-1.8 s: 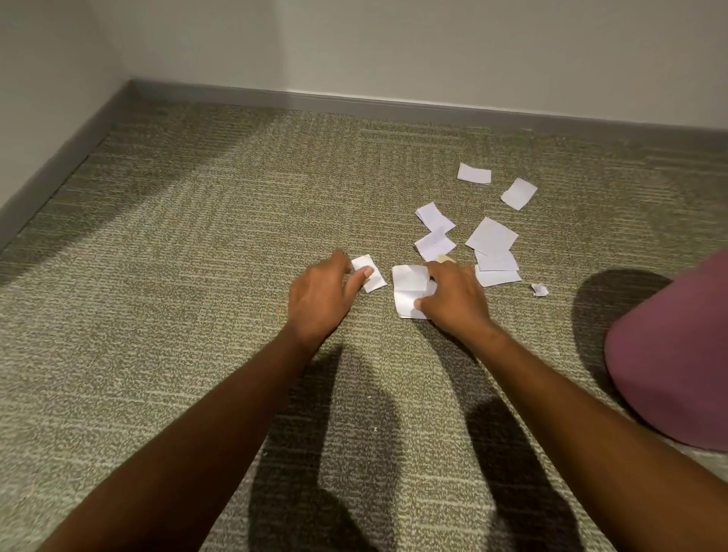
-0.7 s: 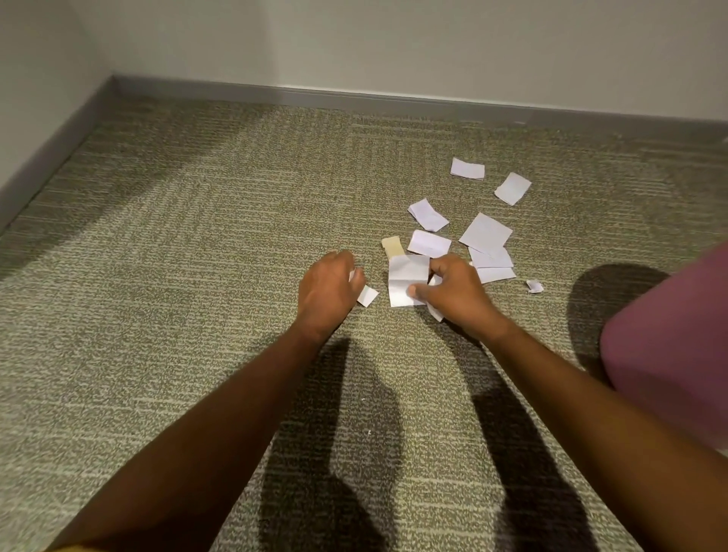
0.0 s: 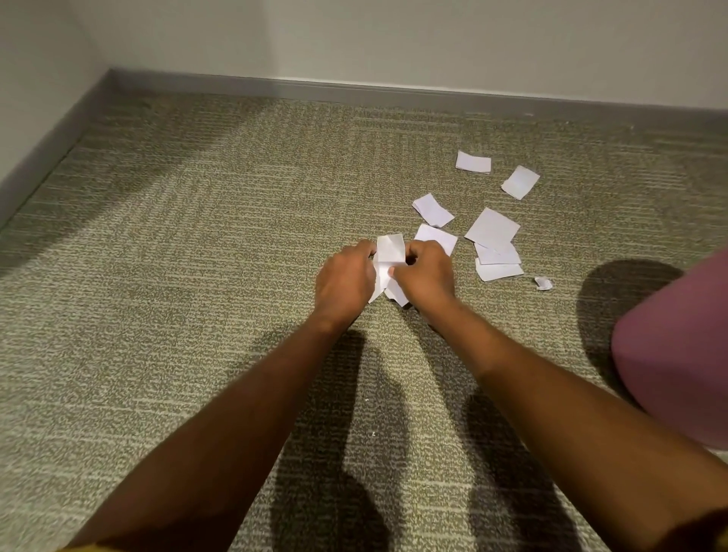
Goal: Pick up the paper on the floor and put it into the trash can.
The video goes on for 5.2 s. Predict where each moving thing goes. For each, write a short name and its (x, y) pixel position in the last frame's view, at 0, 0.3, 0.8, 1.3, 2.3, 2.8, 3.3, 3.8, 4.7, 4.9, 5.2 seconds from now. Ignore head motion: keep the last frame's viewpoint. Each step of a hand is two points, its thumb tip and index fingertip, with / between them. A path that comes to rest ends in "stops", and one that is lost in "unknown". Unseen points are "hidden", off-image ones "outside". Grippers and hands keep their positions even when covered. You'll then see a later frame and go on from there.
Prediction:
bunch of creased white and yellow paper: (391, 265) (390, 263) (398, 256) (586, 84) outside hidden hidden hidden hidden hidden hidden
white rectangular paper slip: (437, 239) (437, 239) (437, 239) (437, 239) (437, 239) (437, 239) (439, 241) (442, 242) (442, 209) (443, 209) (429, 215)
white rectangular paper slip: (432, 209) (432, 209) (432, 209) (432, 209) (432, 209) (432, 209) (432, 209) (432, 209) (433, 196) (444, 222) (437, 232)
tiny crumpled paper scrap: (543, 282) (543, 282) (543, 282) (543, 282) (543, 282) (543, 282) (543, 282) hidden hidden hidden (550, 265)
left hand: (365, 256)/(371, 248) (365, 256)/(372, 238) (369, 250)/(373, 247) (552, 69)/(561, 67) outside outside (548, 180)/(558, 168) (468, 267)/(449, 231) (449, 215)/(433, 209) (440, 215)/(436, 204) (429, 223)/(426, 214)
right hand: (398, 272)/(395, 264) (393, 278)/(394, 255) (387, 261)/(391, 254) (595, 38)/(576, 54) outside outside outside (583, 159)/(578, 152) (541, 287)/(540, 275) (543, 284)/(540, 274) (544, 267)/(544, 258)

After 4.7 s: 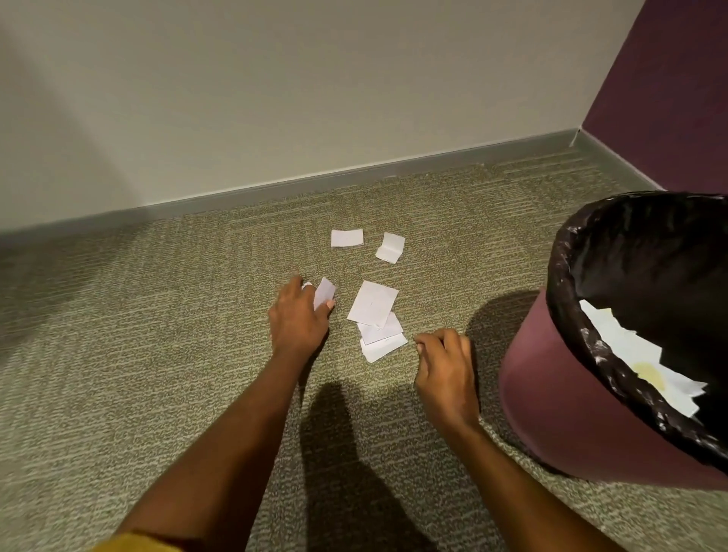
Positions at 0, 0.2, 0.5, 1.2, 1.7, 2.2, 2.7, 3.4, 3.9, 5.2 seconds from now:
white rectangular paper slip: (323, 294) (323, 293) (309, 306) (310, 304) (310, 302) (309, 303) (309, 304) (372, 427) (349, 405) hidden
white rectangular paper slip: (307, 287) (326, 308) (318, 322) (318, 319) (318, 318) (319, 319) (321, 322) (390, 458) (379, 412) hidden
white rectangular paper slip: (347, 238) (347, 238) (347, 238) (347, 238) (338, 237) (351, 233) (417, 268) (419, 415) (420, 414) hidden
creased white paper slip: (390, 247) (390, 247) (390, 247) (372, 237) (347, 245) (358, 246) (414, 285) (421, 447) (405, 444) hidden
left hand: (326, 302)/(312, 298) (318, 304)/(312, 293) (306, 318)/(302, 308) (308, 319)/(307, 302) (312, 318)/(307, 300) (307, 316)/(307, 301) (307, 317)/(302, 306) (375, 439)/(377, 442) (375, 433)/(382, 415) unknown
right hand: (425, 352)/(421, 340) (426, 349)/(421, 339) (424, 330)/(421, 322) (373, 235)/(375, 230) (347, 245)/(346, 239) (360, 243)/(362, 240) (421, 282)/(425, 280) (437, 440)/(438, 432) (408, 422)/(399, 420) unknown

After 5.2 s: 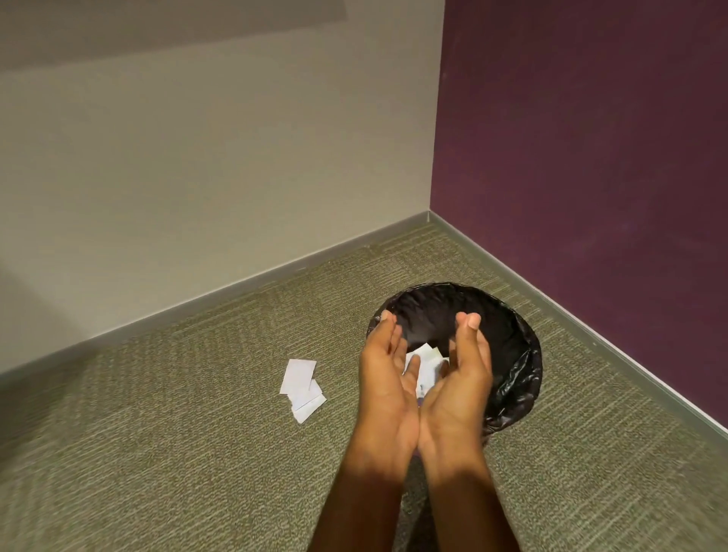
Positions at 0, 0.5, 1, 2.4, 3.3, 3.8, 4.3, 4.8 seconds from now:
large white paper square: (298, 376) (298, 376) (298, 376) (296, 369) (298, 395) (283, 421) (325, 338) (423, 305)
white paper piece: (305, 395) (305, 395) (305, 395) (305, 395) (297, 403) (291, 409) (338, 320) hidden
narrow white paper piece: (309, 409) (309, 409) (309, 409) (307, 404) (309, 408) (321, 410) (372, 324) (465, 315)

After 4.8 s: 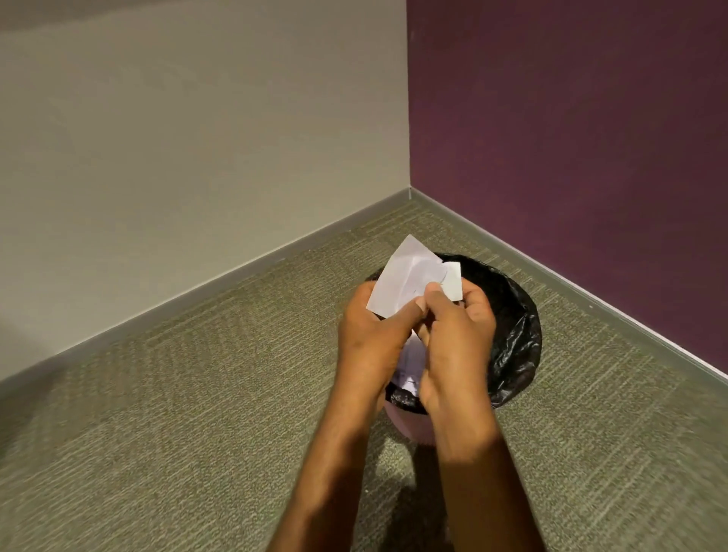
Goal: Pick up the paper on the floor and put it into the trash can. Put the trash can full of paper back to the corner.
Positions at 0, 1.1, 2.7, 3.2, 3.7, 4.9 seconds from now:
pink trash can with black liner: (461, 345) (461, 345) (438, 350) (439, 345) (429, 242) (400, 172)
left hand: (428, 302)/(407, 281) (386, 237)/(404, 246) (380, 335)/(371, 324) (379, 331)/(377, 347) (367, 225)/(372, 220) (370, 160)/(370, 163)
right hand: (430, 288)/(438, 275) (490, 230)/(477, 226) (475, 365)/(523, 410) (487, 360)/(486, 380) (459, 241)/(459, 239) (423, 168)/(424, 171)

